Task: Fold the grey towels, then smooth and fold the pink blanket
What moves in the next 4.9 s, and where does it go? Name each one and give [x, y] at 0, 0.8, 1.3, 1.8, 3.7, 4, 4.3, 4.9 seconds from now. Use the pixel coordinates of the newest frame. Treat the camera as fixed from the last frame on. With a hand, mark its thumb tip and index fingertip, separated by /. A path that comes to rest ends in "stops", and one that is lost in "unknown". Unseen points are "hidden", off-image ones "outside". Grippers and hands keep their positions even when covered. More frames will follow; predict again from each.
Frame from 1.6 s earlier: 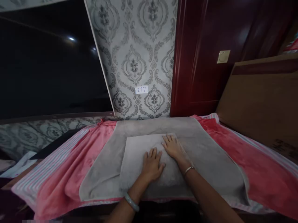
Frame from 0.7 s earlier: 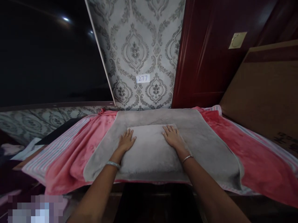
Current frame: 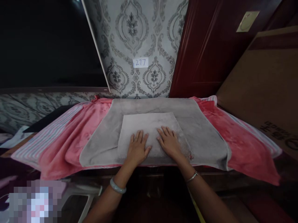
left hand: [149, 146]/[147, 134] [124, 137]/[120, 129] [124, 137]/[120, 127] [126, 143]/[126, 138] unknown
right hand: [158, 138]/[157, 129] [166, 143]/[163, 136] [153, 154]/[150, 142] [142, 166]/[130, 150] [172, 127]/[169, 126] [171, 129]/[169, 125] [174, 135]/[174, 127] [152, 125]/[154, 118]

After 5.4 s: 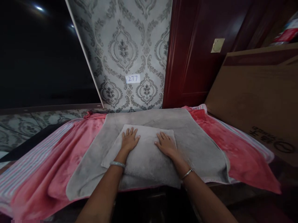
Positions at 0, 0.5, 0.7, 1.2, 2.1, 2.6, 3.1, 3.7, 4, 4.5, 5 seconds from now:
right hand: [155, 142]/[157, 134] [172, 141]/[178, 129] [171, 137]/[176, 130] [176, 138]/[178, 132] [176, 135]/[174, 130] [174, 145]/[172, 138] [171, 146]/[168, 140] [169, 146]/[165, 141] [169, 146]/[164, 141] [168, 146]/[163, 142] [155, 132]/[154, 128]

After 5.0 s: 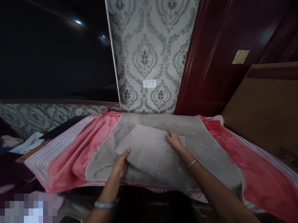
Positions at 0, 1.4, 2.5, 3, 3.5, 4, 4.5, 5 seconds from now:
small folded grey towel: [151, 152] [162, 157] [161, 148] [159, 144] [274, 189] hidden hidden hidden
right hand: [166, 134]/[164, 131] [183, 145]/[182, 147] [185, 140]/[179, 138] [178, 143]/[175, 132] outside unknown

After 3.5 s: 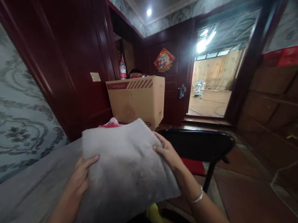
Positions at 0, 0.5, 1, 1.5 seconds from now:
small folded grey towel: [126, 164] [191, 132] [192, 141] [192, 140]
right hand: [152, 148]/[151, 131] [212, 125]/[213, 116] [214, 128]/[211, 123] [199, 139]/[199, 123]

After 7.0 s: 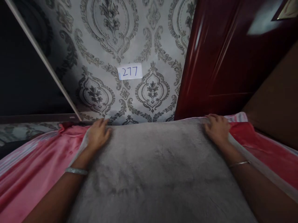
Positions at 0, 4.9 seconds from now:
large grey towel: [158, 180] [176, 204]
left hand: [118, 130]/[116, 120] outside
right hand: [201, 122]/[203, 117] outside

